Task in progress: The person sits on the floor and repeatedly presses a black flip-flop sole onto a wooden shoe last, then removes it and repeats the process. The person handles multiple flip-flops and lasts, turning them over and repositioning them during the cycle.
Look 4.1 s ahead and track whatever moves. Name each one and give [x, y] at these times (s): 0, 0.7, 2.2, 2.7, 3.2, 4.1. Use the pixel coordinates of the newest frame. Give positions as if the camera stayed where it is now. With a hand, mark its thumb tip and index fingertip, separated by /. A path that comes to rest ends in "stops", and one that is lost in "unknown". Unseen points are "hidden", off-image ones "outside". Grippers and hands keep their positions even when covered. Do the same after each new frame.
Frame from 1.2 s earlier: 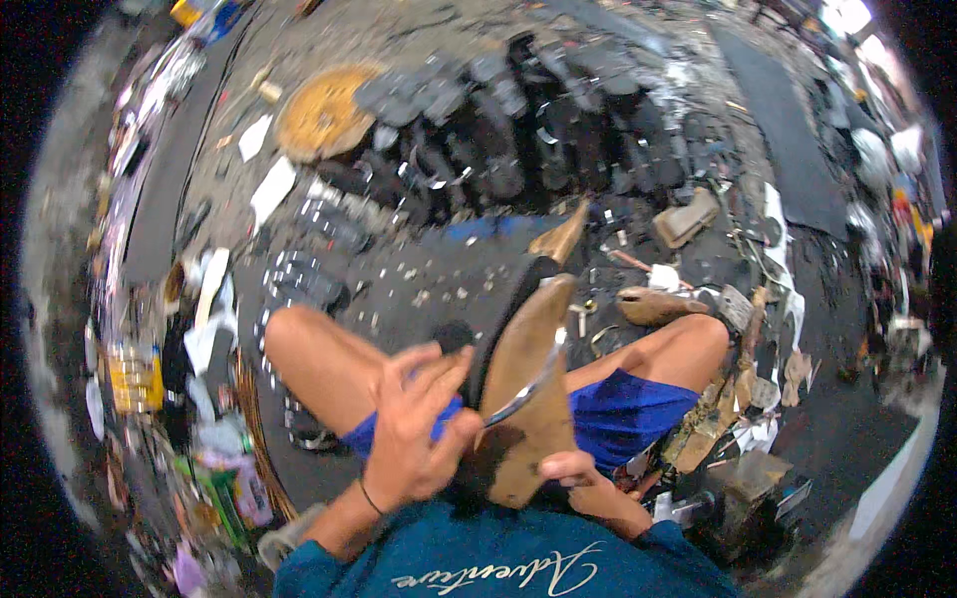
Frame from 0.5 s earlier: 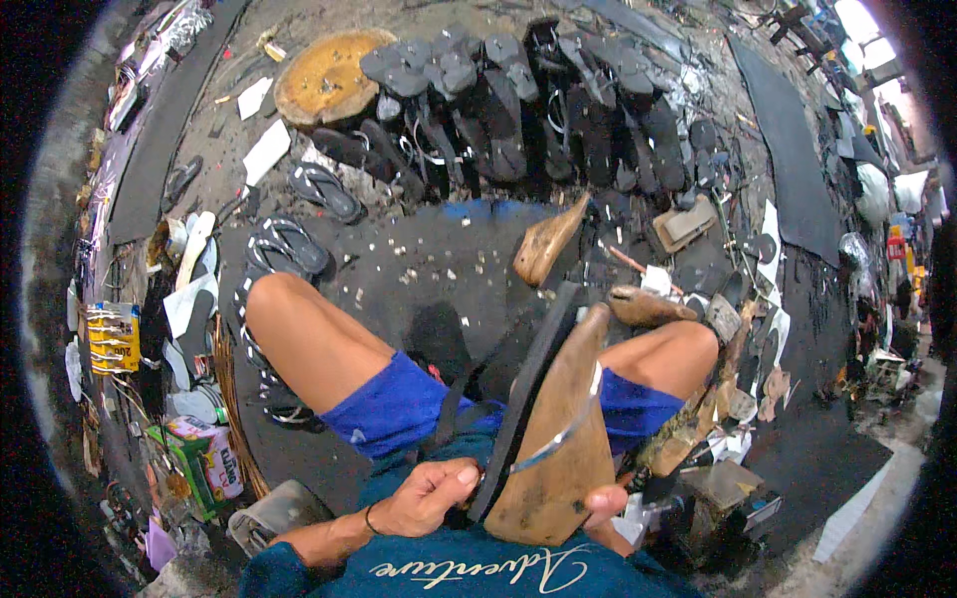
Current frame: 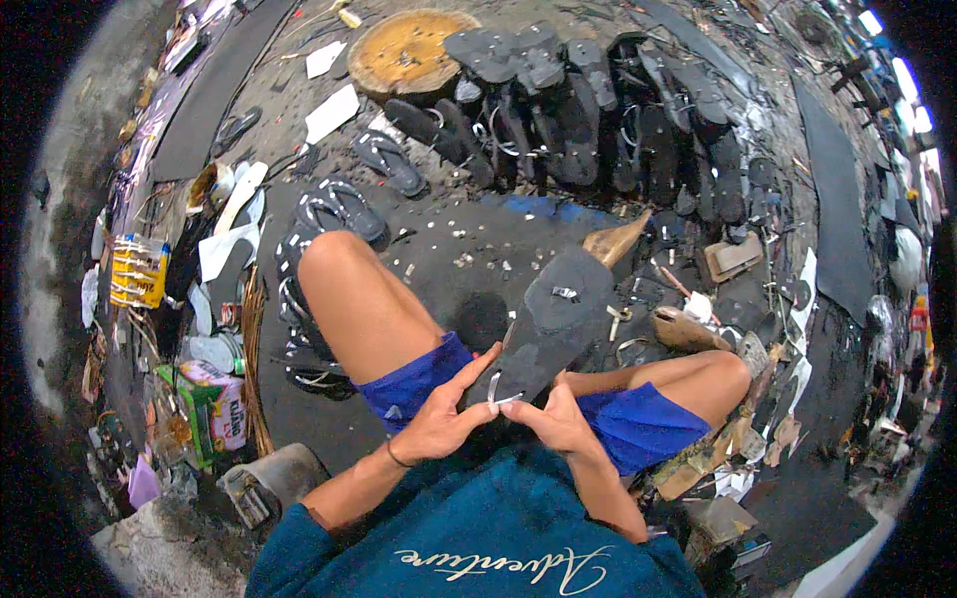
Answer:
black flip-flop with silver strap: [544, 332] [482, 284] [482, 229] [375, 175] stops
wooden shoe last: [572, 385] [529, 303] [524, 265] stops
black flip-flop with silver strap: [423, 129] [423, 129] [423, 129] [417, 122] [433, 186] [500, 426]
left hand: [500, 410]/[496, 348] [456, 259]/[483, 236] [471, 284]/[459, 261] [419, 221]/[383, 209] [455, 222]/[432, 189] [469, 453]/[467, 421]
right hand: [505, 411]/[534, 347] [538, 359]/[561, 311] [504, 194]/[517, 175] [451, 171]/[450, 157] [491, 307]/[500, 275] [510, 440]/[503, 398]

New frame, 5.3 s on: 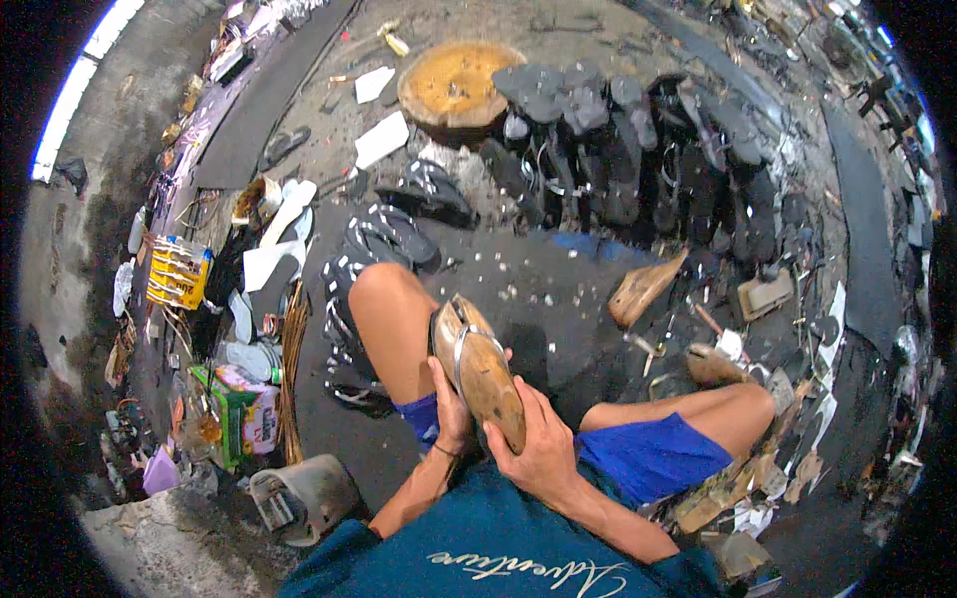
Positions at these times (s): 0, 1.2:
wooden shoe last: [486, 381] [536, 417]
black flip-flop with silver strap: [444, 359] [593, 374]
left hand: [430, 357]/[489, 342] [483, 509]/[531, 384]
right hand: [489, 428]/[522, 378] [567, 441]/[549, 422]

